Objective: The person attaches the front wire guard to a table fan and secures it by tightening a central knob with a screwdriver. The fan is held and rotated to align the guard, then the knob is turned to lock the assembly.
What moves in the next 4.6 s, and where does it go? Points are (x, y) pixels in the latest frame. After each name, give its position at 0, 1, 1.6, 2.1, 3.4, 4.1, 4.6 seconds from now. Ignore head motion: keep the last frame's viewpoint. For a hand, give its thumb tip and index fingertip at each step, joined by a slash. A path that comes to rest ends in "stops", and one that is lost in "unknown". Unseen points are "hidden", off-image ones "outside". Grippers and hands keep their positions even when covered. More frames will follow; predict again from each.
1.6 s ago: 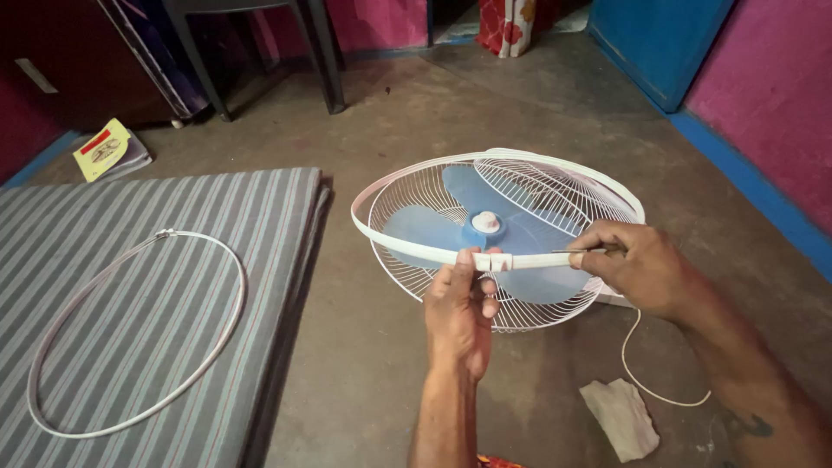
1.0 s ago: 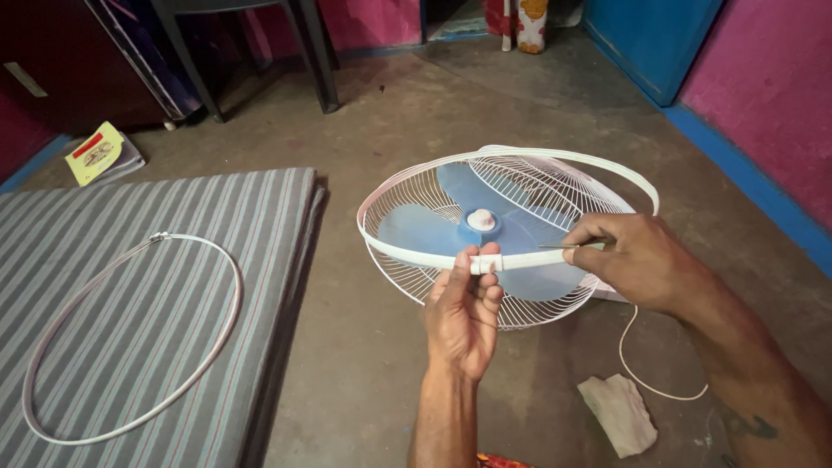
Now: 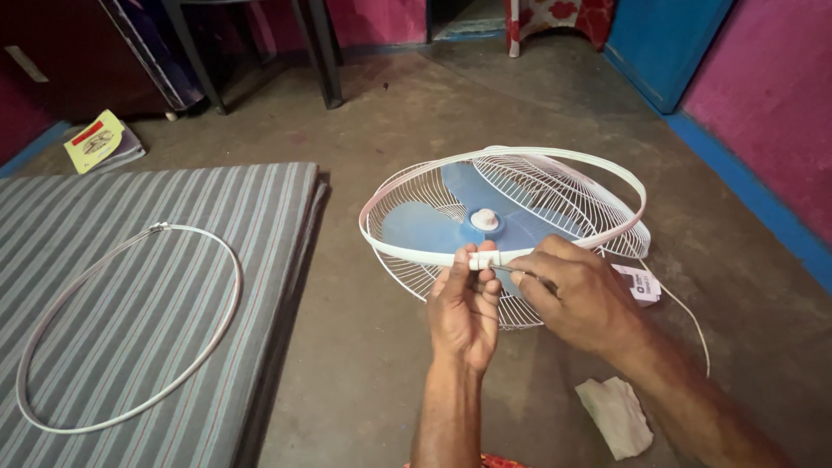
white plastic fan rim ring: (503, 205) (476, 209) stops
screwdriver with translucent handle: (546, 282) (569, 308) (571, 285) (564, 285) (569, 298) (578, 325) (576, 324)
left hand: (459, 253)/(473, 247) (469, 258)/(484, 253) (478, 257)/(493, 257) (474, 258)/(490, 257) (475, 261)/(493, 260) (478, 267)/(488, 264) (477, 269)/(488, 267)
right hand: (520, 280)/(512, 265) (522, 270)/(509, 255) (533, 267)/(528, 258) (529, 271)/(526, 262) (527, 262)/(527, 283) (524, 269)/(526, 296) (528, 269)/(526, 292)

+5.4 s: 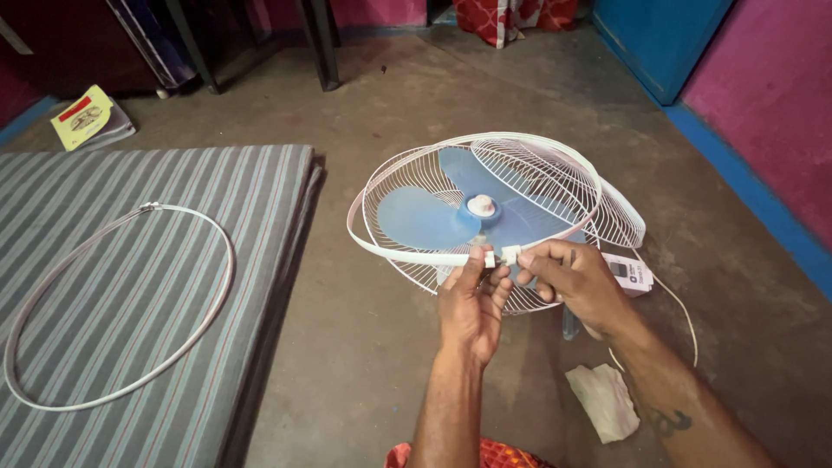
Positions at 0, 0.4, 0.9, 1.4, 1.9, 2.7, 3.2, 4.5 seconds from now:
white plastic fan rim ring: (474, 196) (475, 197) (474, 200) (480, 207) (475, 213) (500, 216) (476, 125) (513, 225)
white wire front fan guard: (559, 189) (559, 189) (559, 189) (559, 189) (559, 189) (584, 176) (581, 169) (503, 236)
screwdriver with translucent handle: (569, 309) (566, 310) (555, 322) (587, 348) (576, 408) hidden hidden hidden
left hand: (474, 253)/(486, 251) (474, 253)/(487, 254) (480, 266)/(486, 268) (482, 287)/(489, 299) (480, 293)/(483, 301) (477, 292)/(447, 283) (452, 214)/(420, 206) (460, 322)/(431, 293)
right hand: (530, 262)/(519, 265) (530, 251)/(521, 274) (531, 258)/(527, 269) (544, 289)/(544, 305) (562, 358)/(561, 361) (673, 225)/(657, 230) (680, 199)/(665, 199) (635, 267)/(608, 292)

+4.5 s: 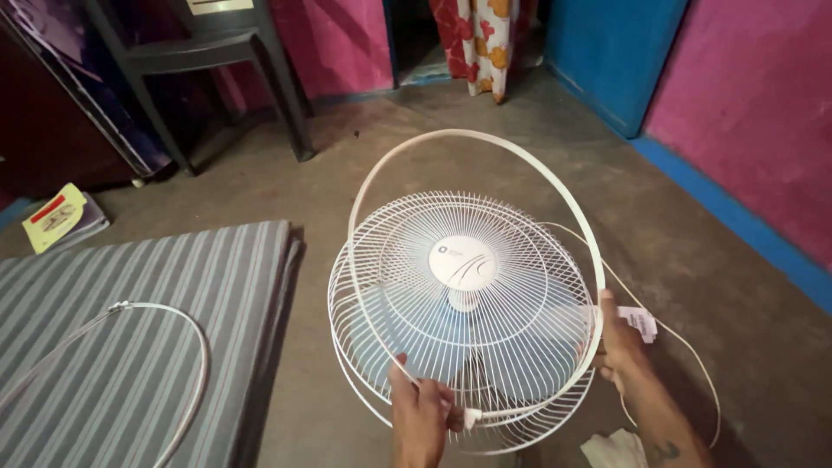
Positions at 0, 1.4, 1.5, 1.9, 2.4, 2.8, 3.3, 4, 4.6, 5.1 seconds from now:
white plastic fan rim ring: (476, 276) (476, 308) (479, 306) (477, 300) (474, 304) (481, 318) (490, 320) (492, 321) (488, 304) (493, 321)
white wire front fan guard: (462, 289) (469, 288) (474, 291) (474, 294) (470, 296) (477, 296) (484, 298) stops
left hand: (426, 381)/(399, 353) (356, 304)/(357, 310) (362, 314)/(358, 319) (365, 314)/(332, 309) (352, 315)/(345, 310) (358, 315)/(332, 312) (340, 315)/(331, 309) (338, 308)/(336, 307) (336, 315)/(333, 313) (339, 316)/(338, 306)
right hand: (602, 304)/(583, 331) (598, 308)/(598, 306) (605, 295)/(605, 305) (598, 290)/(598, 283) (592, 287)/(594, 276) (606, 284)/(597, 282) (607, 279)/(595, 276) (593, 267)/(585, 273) (611, 271)/(610, 269) (604, 274)/(597, 283)

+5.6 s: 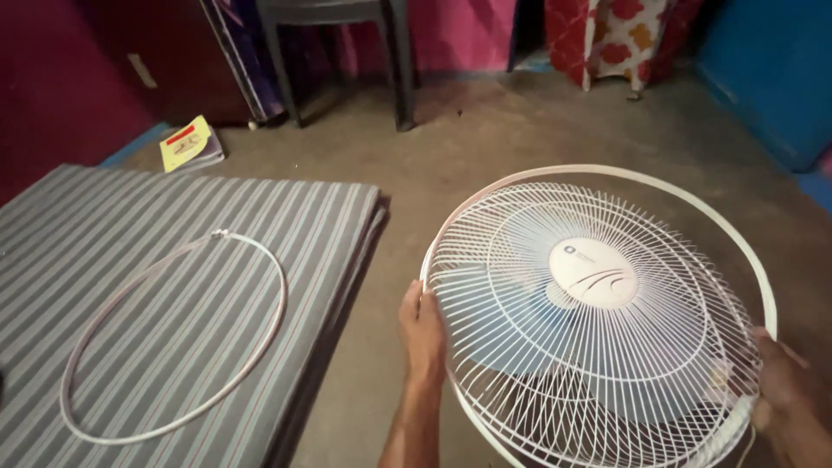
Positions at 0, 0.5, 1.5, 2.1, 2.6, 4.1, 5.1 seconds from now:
white plastic fan rim ring: (599, 322) (587, 334) (575, 335) (567, 335) (563, 332) (594, 334) (578, 315)
white wire front fan guard: (591, 306) (589, 304) (577, 316) (572, 318) (567, 314) (602, 315) (592, 298)
left hand: (427, 295)/(424, 284) (428, 294)/(436, 284) (424, 307)/(431, 307) (410, 299)/(406, 315) (403, 295)/(404, 294) (424, 293)/(432, 299) (440, 336)/(448, 350)
right hand: (760, 336)/(746, 335) (745, 316)/(723, 335) (729, 315)/(715, 320) (719, 291)/(711, 311) (716, 286)/(705, 315) (710, 276)/(698, 278) (710, 258)/(706, 268)

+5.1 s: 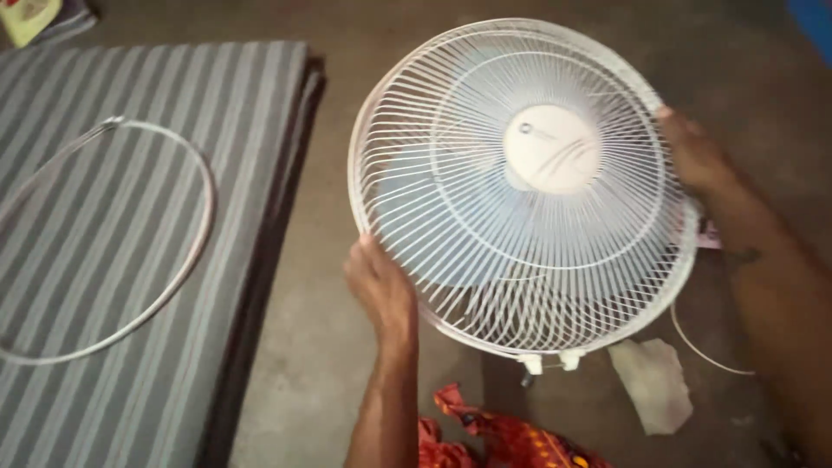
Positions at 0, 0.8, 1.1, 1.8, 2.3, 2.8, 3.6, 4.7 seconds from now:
white plastic fan rim ring: (523, 190) (520, 181) (513, 172) (505, 190) (503, 193) (506, 182) (501, 196) (527, 182)
white wire front fan guard: (538, 169) (535, 160) (527, 147) (514, 168) (512, 170) (518, 156) (513, 181) (533, 181)
left hand: (369, 232)/(383, 246) (474, 321)/(457, 314) (476, 310)/(454, 301) (469, 306)/(442, 293) (470, 316)/(448, 302) (473, 301)/(445, 292) (423, 252)/(419, 251) (363, 95)/(371, 108)
right hand: (668, 109)/(660, 121) (664, 101)/(642, 122) (687, 152)/(662, 159) (607, 290)/(595, 283) (596, 300)/(586, 298) (623, 286)/(605, 281) (674, 123)/(660, 120) (664, 112)/(642, 139)

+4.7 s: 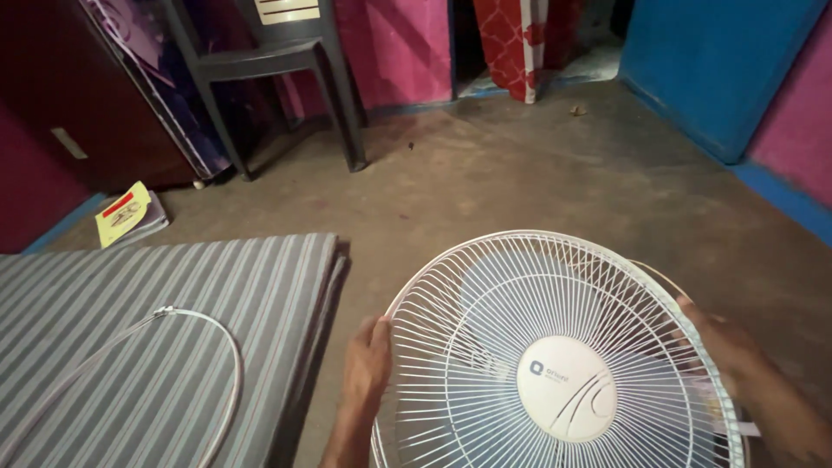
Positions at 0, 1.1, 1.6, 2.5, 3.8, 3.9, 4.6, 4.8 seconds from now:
white plastic fan rim ring: (559, 390) (567, 379) (562, 377) (546, 370) (532, 383) (537, 389) (549, 413) (550, 414)
white wire front fan guard: (566, 389) (571, 384) (571, 384) (568, 377) (549, 387) (550, 391) (561, 413) (563, 412)
left hand: (384, 319)/(391, 324) (459, 242)/(455, 254) (468, 234)/(467, 245) (456, 236)/(457, 235) (377, 334)/(378, 332) (378, 337)/(380, 333) (369, 371)/(368, 359) (371, 412)/(382, 418)
right hand: (685, 303)/(670, 325) (595, 238)/(595, 255) (560, 227)/(558, 239) (502, 225)/(499, 226) (512, 305)/(510, 267) (497, 384)/(501, 312) (486, 396)/(490, 319) (507, 382)/(511, 323)

